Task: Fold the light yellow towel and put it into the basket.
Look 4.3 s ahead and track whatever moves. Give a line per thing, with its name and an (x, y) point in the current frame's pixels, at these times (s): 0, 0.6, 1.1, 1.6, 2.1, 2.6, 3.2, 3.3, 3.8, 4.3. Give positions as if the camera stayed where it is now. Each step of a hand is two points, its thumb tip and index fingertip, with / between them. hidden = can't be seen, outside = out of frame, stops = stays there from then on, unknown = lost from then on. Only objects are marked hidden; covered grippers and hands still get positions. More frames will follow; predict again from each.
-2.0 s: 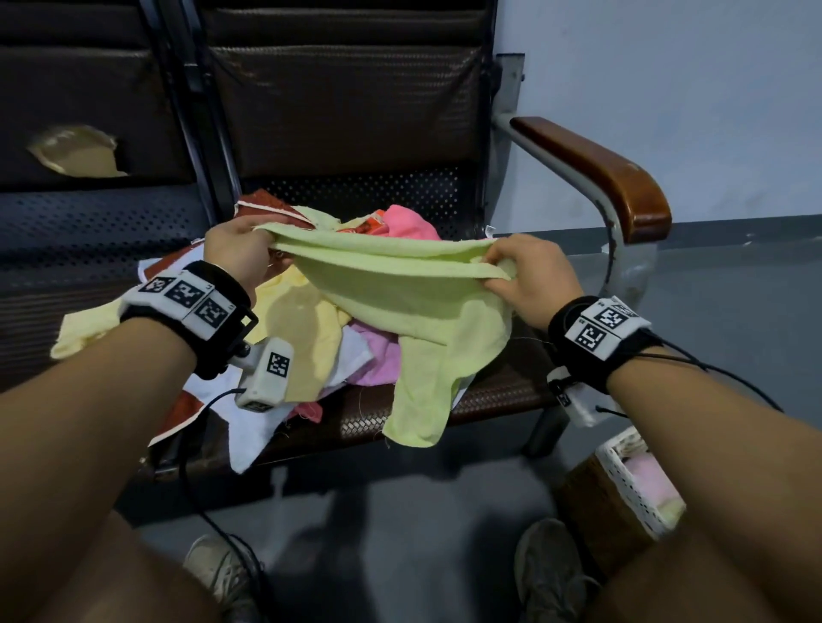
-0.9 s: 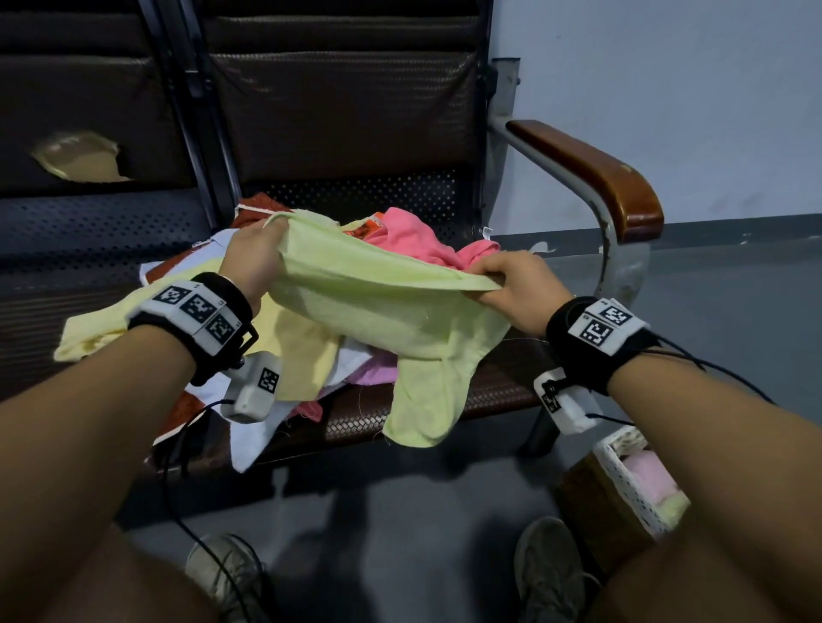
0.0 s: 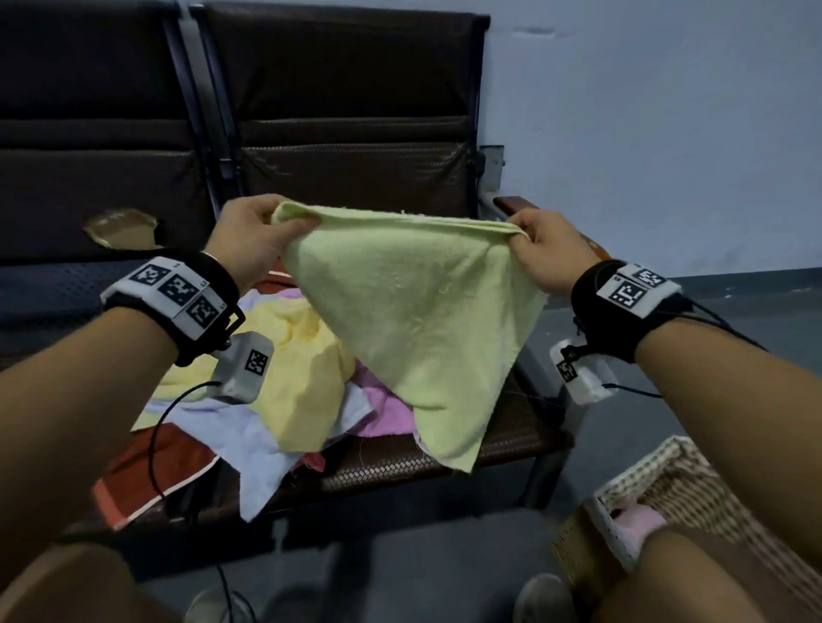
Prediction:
light yellow-green towel: (417, 308) (417, 296) (425, 313) (440, 324) (422, 232) (413, 392) (407, 372) (407, 376) (412, 361) (404, 380)
left hand: (318, 216)/(312, 221) (345, 138)/(329, 205) (384, 226)/(405, 216) (419, 208)/(416, 216) (389, 225)/(388, 218) (387, 382)/(383, 390) (374, 327)/(368, 321) (391, 359)/(387, 351) (372, 362)/(369, 371) (362, 357)/(356, 342)
right hand: (512, 232)/(499, 239) (484, 195)/(484, 216) (453, 244)/(433, 237) (446, 243)/(466, 247) (458, 232)/(458, 233) (442, 395)/(458, 400) (430, 331)/(431, 311) (425, 366)/(426, 354) (437, 415)/(434, 379) (440, 371)/(450, 380)

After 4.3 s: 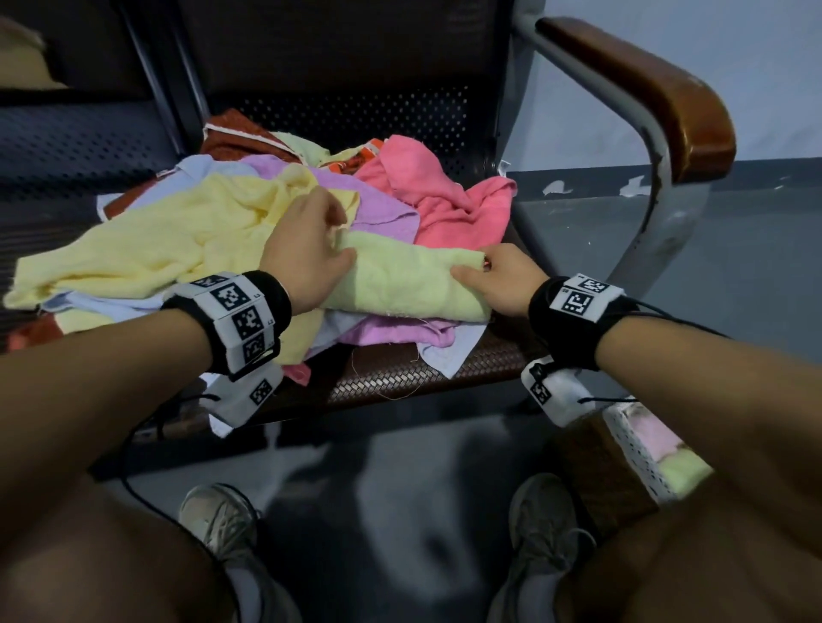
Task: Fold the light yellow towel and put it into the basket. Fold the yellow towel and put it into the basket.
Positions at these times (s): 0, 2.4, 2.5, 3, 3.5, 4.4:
light yellow-green towel: (407, 279) (748, 567) (774, 561) (774, 561) hidden hidden
yellow towel: (186, 238) (186, 238) (186, 238) (186, 238) (186, 238) (351, 291)
left hand: (352, 247)/(342, 226) (756, 511)/(759, 517) (784, 493)/(770, 498) (557, 301)/(556, 296) (315, 295)/(298, 240) (335, 229)/(348, 253)
right hand: (454, 267)/(465, 280) (785, 530)/(766, 530) (801, 497)/(778, 505) (609, 282)/(605, 290) (374, 271)/(374, 262) (383, 223)/(356, 210)

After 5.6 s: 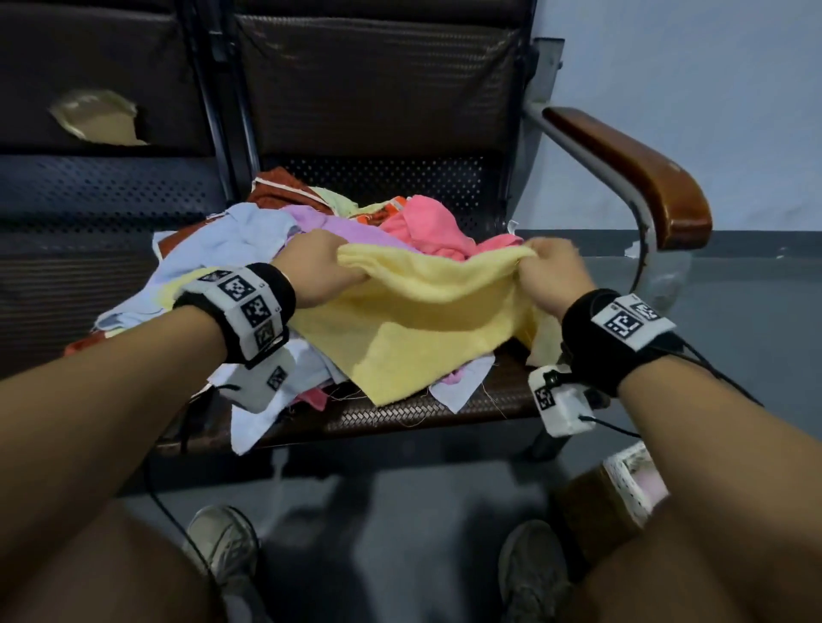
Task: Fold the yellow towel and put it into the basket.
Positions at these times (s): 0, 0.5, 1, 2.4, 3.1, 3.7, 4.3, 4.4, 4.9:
yellow towel: (417, 315) (406, 307) (418, 327) (396, 302) (394, 299) (414, 255) (433, 198) (434, 211) (431, 255)
left hand: (370, 271)/(345, 281) (396, 227)/(379, 237) (426, 214)/(434, 222) (311, 214)/(327, 220) (297, 221)/(326, 216) (330, 126)/(325, 135) outside/(302, 10) (314, 7)/(318, 18) (456, 112)/(465, 131)
right hand: (527, 266)/(503, 267) (445, 291)/(452, 276) (391, 275)/(401, 286) (478, 282)/(492, 306) (505, 279)/(494, 264) (522, 167)/(537, 202) (568, 42)/(567, 80) (545, 55)/(540, 91) (465, 138)/(448, 148)

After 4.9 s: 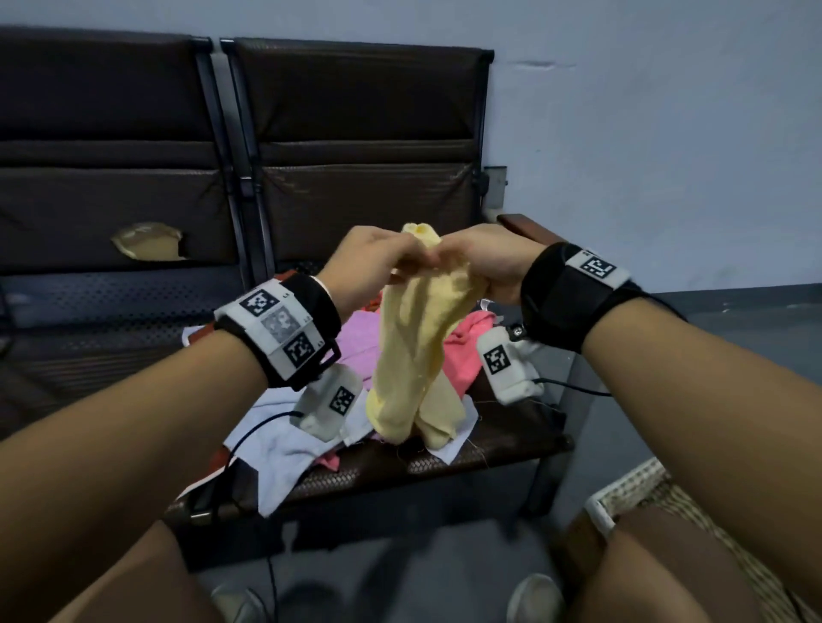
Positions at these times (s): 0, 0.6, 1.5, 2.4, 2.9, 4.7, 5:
yellow towel: (417, 337) (430, 343) (421, 383) (416, 360) (422, 357) (636, 395) (721, 527)
left hand: (425, 253)/(432, 262) (403, 245)/(408, 245) (383, 401)/(378, 409) (389, 342)/(389, 332) (395, 369)/(393, 370) (648, 382)/(641, 370) (723, 502)/(700, 502)
right hand: (433, 263)/(423, 268) (471, 267)/(478, 273) (462, 401)/(469, 405) (434, 365)/(436, 359) (444, 404)/(447, 375) (653, 369)/(635, 365) (734, 502)/(711, 499)

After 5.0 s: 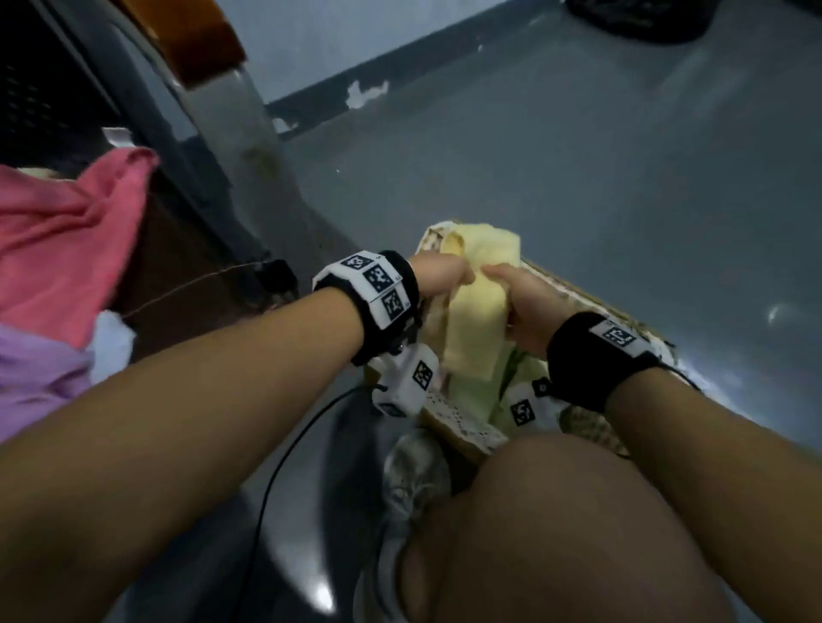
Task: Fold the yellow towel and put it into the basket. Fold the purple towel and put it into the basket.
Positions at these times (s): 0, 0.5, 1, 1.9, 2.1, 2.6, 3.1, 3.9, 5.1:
yellow towel: (478, 302) (447, 343) (431, 335) stops
purple towel: (39, 375) (39, 375) (39, 375) (39, 375) outside outside outside outside outside
right hand: (484, 268)/(469, 273) (447, 323)/(438, 347) (451, 280)/(450, 294) outside outside outside outside/(7, 290) outside outside

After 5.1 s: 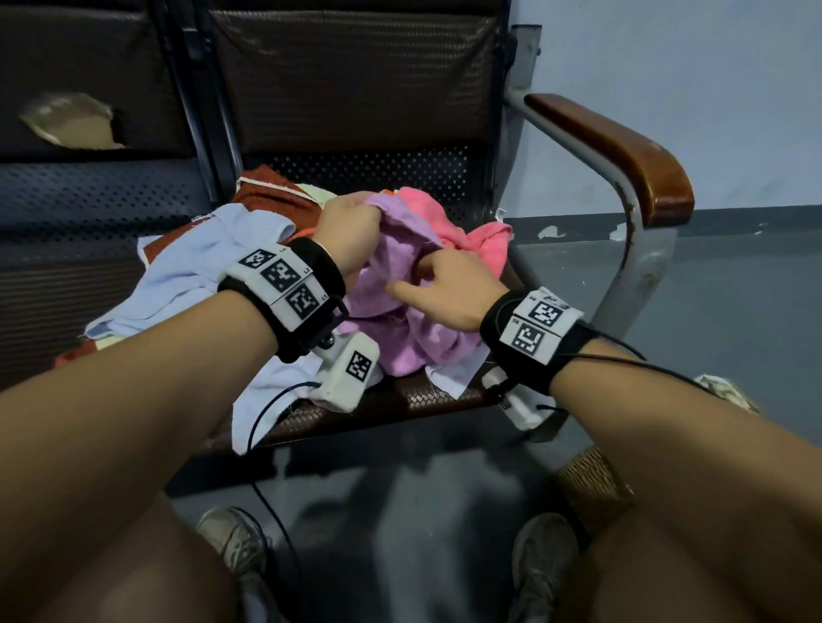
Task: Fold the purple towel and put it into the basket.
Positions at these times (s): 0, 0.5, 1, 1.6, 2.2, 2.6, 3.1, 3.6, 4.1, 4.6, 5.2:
purple towel: (405, 283) (407, 277) (398, 292) (416, 291) (422, 195) (417, 190) (434, 224) (432, 241) (460, 254) (447, 55) (424, 314)
left hand: (370, 223)/(401, 215) (352, 209)/(376, 195) (318, 197)/(326, 184) (289, 216)/(310, 210) (243, 2)/(254, 26) (313, 70)/(308, 44) (312, 35)/(316, 63) (483, 108)/(481, 113) (422, 120)/(426, 113) outside (378, 332)/(378, 338)
right hand: (388, 282)/(417, 300) (433, 200)/(415, 223) (439, 301)/(462, 320) (486, 274)/(498, 294) (541, 77)/(543, 99) (602, 86)/(561, 101) (524, 75)/(546, 139) (449, 112)/(442, 115) (463, 156)/(482, 171) outside (475, 336)/(485, 340)

